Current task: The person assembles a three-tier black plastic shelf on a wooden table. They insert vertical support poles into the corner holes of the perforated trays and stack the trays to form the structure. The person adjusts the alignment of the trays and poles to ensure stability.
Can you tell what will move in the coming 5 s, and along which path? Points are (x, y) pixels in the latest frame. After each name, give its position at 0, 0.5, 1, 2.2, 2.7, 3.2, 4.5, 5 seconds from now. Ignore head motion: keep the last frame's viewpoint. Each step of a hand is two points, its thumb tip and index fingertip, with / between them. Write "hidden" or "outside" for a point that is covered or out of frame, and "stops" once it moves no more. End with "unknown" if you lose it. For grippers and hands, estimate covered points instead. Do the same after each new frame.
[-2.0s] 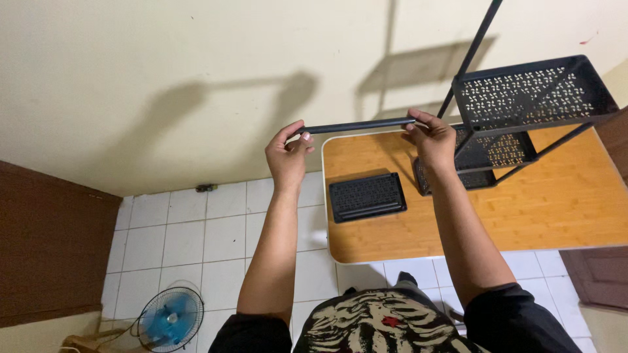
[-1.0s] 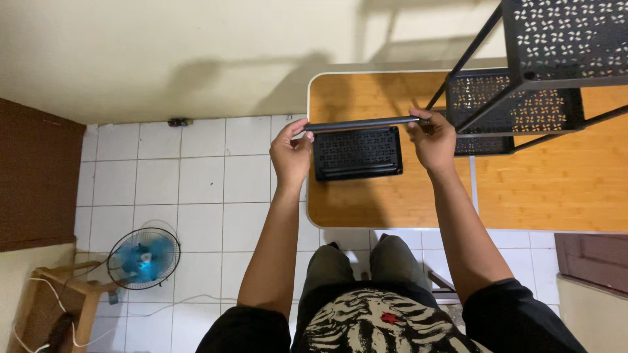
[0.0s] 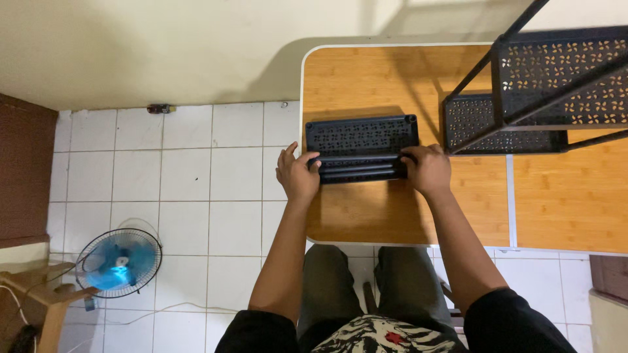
black plastic pole: (360, 159) (377, 182) hidden hidden hidden hidden hidden hidden
black three-tier plastic shelf: (545, 93) (545, 93) (545, 93) (545, 93) outside outside outside outside
black plastic pole: (525, 17) (525, 17) (525, 17) (525, 17) outside outside outside outside
left hand: (318, 165)/(317, 156) (324, 169)/(315, 153) (327, 161)/(311, 131) (516, 84)/outside outside outside outside outside
right hand: (404, 158)/(404, 152) (408, 164)/(412, 147) (433, 160)/(438, 136) outside outside outside outside outside

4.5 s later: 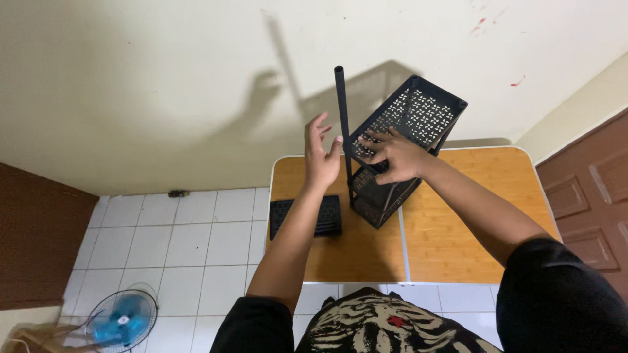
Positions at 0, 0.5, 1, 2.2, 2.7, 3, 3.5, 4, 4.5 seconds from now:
black three-tier plastic shelf: (397, 147) (392, 148) (393, 147) (376, 144) stops
black plastic pole: (343, 106) (345, 121) (357, 125) (348, 121) (347, 128) (346, 127) (347, 131) stops
left hand: (338, 136)/(324, 116) (350, 140)/(350, 128) (362, 145)/(360, 132) (367, 131)/(357, 131) (367, 131)/(346, 145) (364, 137)/(344, 145) (372, 134)/(354, 140) (366, 136)/(347, 147) (361, 131)/(352, 139)
right hand: (382, 183)/(365, 167) (401, 185)/(375, 170) (412, 179)/(379, 159) (351, 169)/(343, 153) (350, 173)/(349, 166) (348, 174)/(352, 164) (361, 168)/(358, 163) (352, 170)/(348, 168) (356, 171)/(351, 166)

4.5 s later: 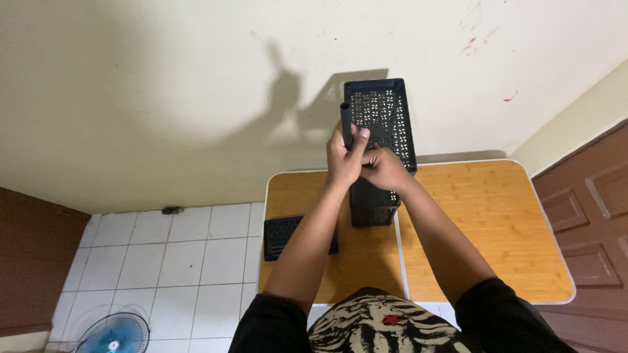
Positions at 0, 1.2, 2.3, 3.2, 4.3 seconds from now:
left hand: (364, 132)/(355, 139) (349, 137)/(359, 142) (369, 134)/(351, 155) (346, 128)/(355, 129) (342, 130)/(348, 146)

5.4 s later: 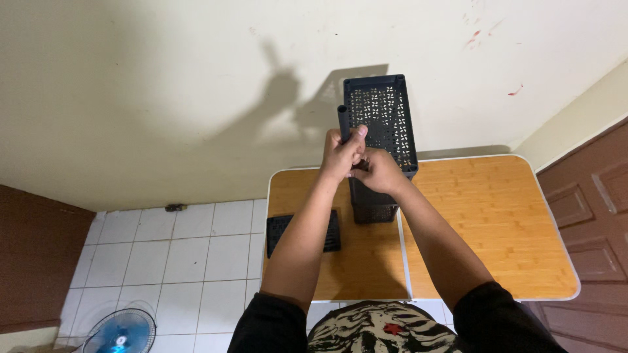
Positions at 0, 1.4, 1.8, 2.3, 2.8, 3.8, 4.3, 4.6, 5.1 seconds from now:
left hand: (363, 128)/(356, 153) (367, 140)/(358, 155) (366, 128)/(361, 147) (366, 131)/(351, 153) (367, 142)/(356, 156) (366, 128)/(353, 152) (364, 138)/(352, 152) (353, 133)/(354, 133) (351, 132)/(355, 131)

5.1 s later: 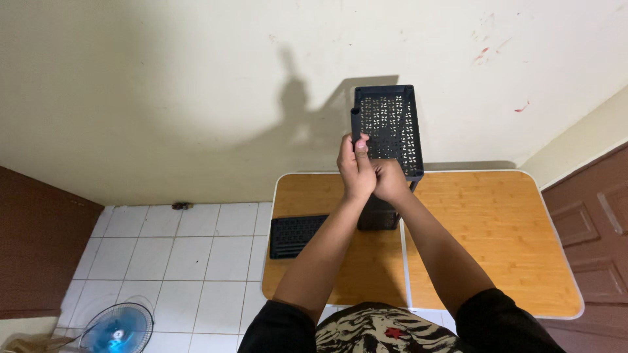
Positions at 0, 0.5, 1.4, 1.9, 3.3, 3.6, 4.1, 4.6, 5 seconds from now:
black plastic pole: (357, 137) (356, 140) (360, 139) (360, 139) (354, 142) (349, 145) stops
left hand: (361, 139)/(365, 139) (374, 135)/(366, 154) (378, 136)/(365, 155) (377, 149)/(361, 156) (375, 148)/(354, 157) (369, 148)/(358, 155) (366, 156)/(349, 166) (375, 149)/(352, 163) (364, 159)/(349, 158)
right hand: (363, 175)/(365, 175) (363, 174)/(361, 172) (368, 175)/(370, 176) (359, 179)/(358, 170) (356, 184)/(354, 175) (365, 183)/(364, 180) (354, 184)/(354, 178) (356, 185)/(350, 166) (354, 188)/(347, 177)

